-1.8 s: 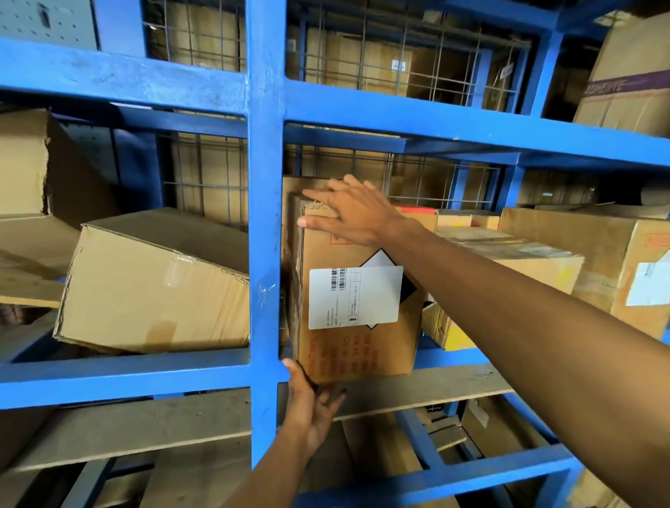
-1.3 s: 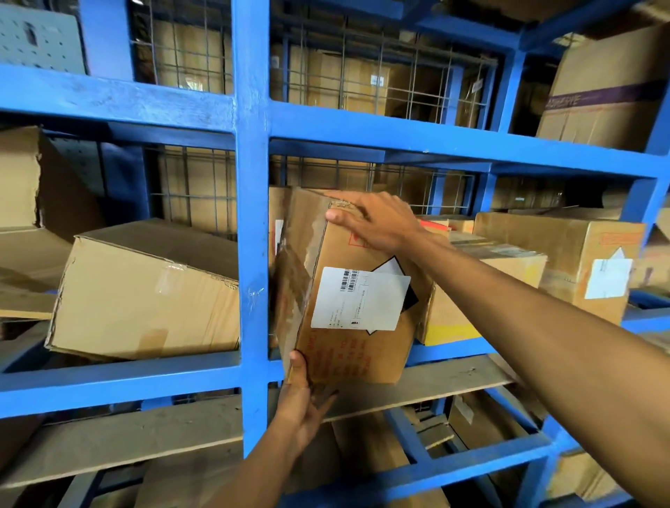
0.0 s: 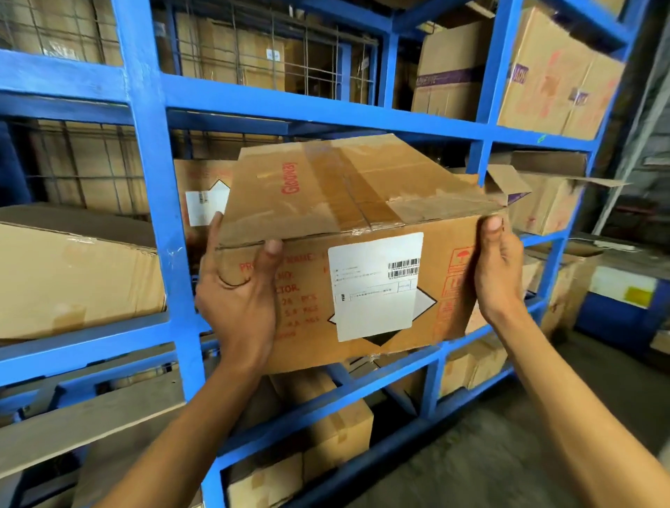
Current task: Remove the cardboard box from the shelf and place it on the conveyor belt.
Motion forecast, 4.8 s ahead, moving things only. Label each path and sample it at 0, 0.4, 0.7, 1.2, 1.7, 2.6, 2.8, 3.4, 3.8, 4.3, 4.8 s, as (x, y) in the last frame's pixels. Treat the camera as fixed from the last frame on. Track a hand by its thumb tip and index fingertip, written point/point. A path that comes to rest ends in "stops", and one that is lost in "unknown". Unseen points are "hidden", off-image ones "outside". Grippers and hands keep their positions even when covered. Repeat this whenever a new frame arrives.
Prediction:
worn cardboard box with red print and white label: (351, 257) (476, 290) (579, 323) outside outside hidden hidden hidden hidden hidden hidden
left hand: (268, 235)/(220, 214) (397, 232)/(376, 236) (497, 248)/(485, 276) outside outside unknown
right hand: (489, 211)/(457, 208) (635, 269)/(597, 265) outside outside unknown

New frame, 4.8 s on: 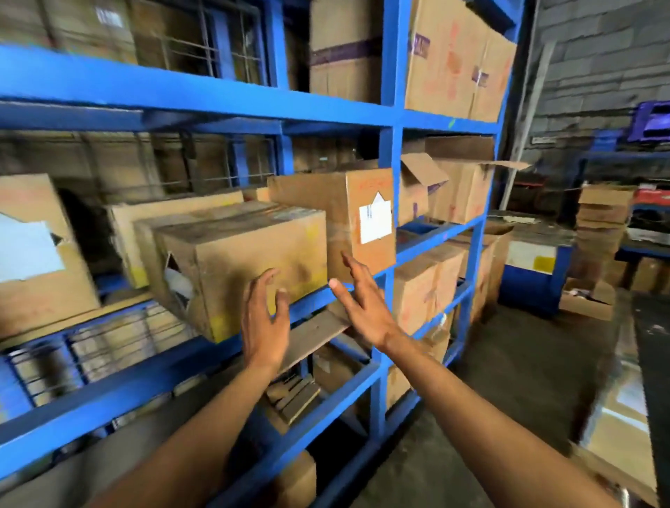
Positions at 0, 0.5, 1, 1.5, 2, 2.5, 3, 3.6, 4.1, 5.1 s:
cardboard box with yellow stripe and white label: (236, 267) (236, 267) (230, 260) (231, 274) (205, 289) (192, 301) (204, 323) (318, 364) (568, 486) outside
left hand: (280, 293)/(281, 273) (200, 265)/(179, 246) (224, 249)/(194, 230) (169, 261)/(130, 239) (225, 256)/(202, 239) (252, 289)/(213, 262) (112, 305)/(73, 275) (190, 300)/(184, 268) (410, 341)/(380, 308) outside
right hand: (332, 279)/(342, 251) (244, 259)/(267, 231) (307, 219)/(327, 215) (309, 239)/(322, 236) (295, 266)/(307, 249) (311, 264)/(297, 264) (281, 254)/(278, 255) (424, 277)/(402, 270) (669, 353)/(613, 347) unknown

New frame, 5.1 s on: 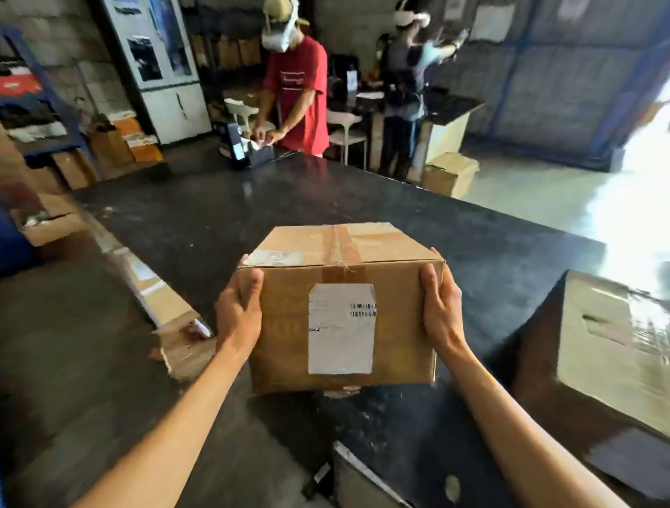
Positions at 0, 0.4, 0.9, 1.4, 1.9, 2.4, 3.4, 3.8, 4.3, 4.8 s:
cardboard box with yellow stripe and white label: (341, 309) (415, 318) (438, 301) (438, 296) stops
left hand: (259, 268)/(259, 264) (351, 271)/(349, 258) (380, 304)/(364, 303) (385, 296)/(366, 295) (262, 255)/(248, 241) outside unknown
right hand: (427, 264)/(428, 248) (510, 323)/(524, 303) (491, 347)/(520, 335) (475, 346)/(509, 326) (320, 244)/(331, 200) outside unknown

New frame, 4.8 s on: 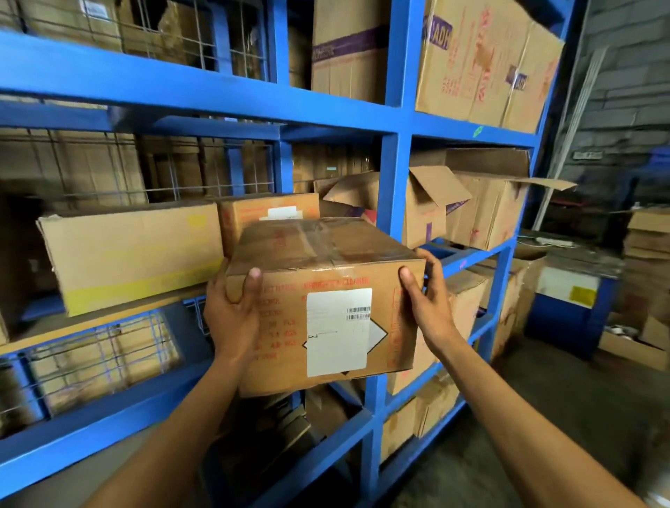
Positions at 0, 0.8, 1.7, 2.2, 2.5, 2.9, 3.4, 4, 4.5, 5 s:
cardboard box with red print and clear tape: (322, 304) (509, 375) outside hidden hidden hidden hidden hidden hidden hidden
left hand: (257, 265)/(236, 256) (418, 288)/(400, 280) outside outside outside outside outside (604, 384)/(600, 361) (388, 287)/(375, 262) (259, 277)/(247, 255)
right hand: (399, 270)/(410, 255) (669, 353)/(629, 332) unknown

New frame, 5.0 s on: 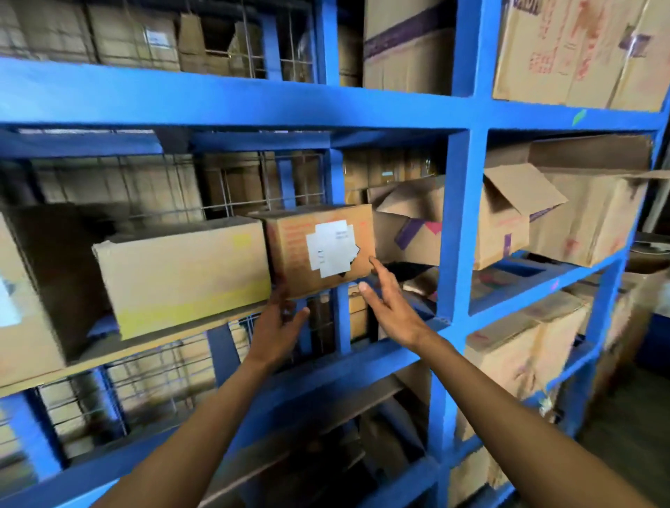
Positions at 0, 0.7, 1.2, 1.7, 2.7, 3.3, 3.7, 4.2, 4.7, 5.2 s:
cardboard box with red print and overlapping white labels: (319, 249) (316, 244) (327, 244) (333, 247) (350, 293) (488, 378) outside hidden hidden hidden
left hand: (305, 311)/(293, 284) (300, 243)/(283, 230) (296, 232)/(277, 217) (291, 227)/(275, 219) (256, 250)/(270, 239) (349, 293)/(356, 270) outside unknown
right hand: (359, 282)/(367, 254) (344, 231)/(359, 219) (356, 209)/(366, 211) (374, 212)/(368, 217) (493, 243)/(466, 243) outside unknown

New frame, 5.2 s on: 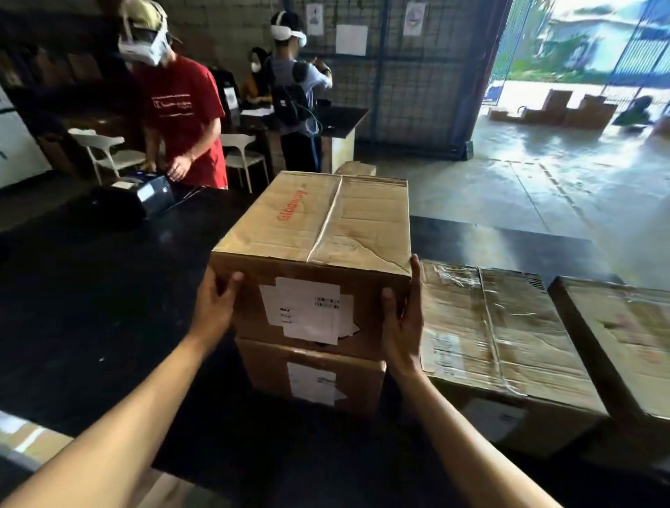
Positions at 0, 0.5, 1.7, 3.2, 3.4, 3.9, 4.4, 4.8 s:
left hand: (241, 272)/(235, 252) (225, 267)/(218, 250) unknown

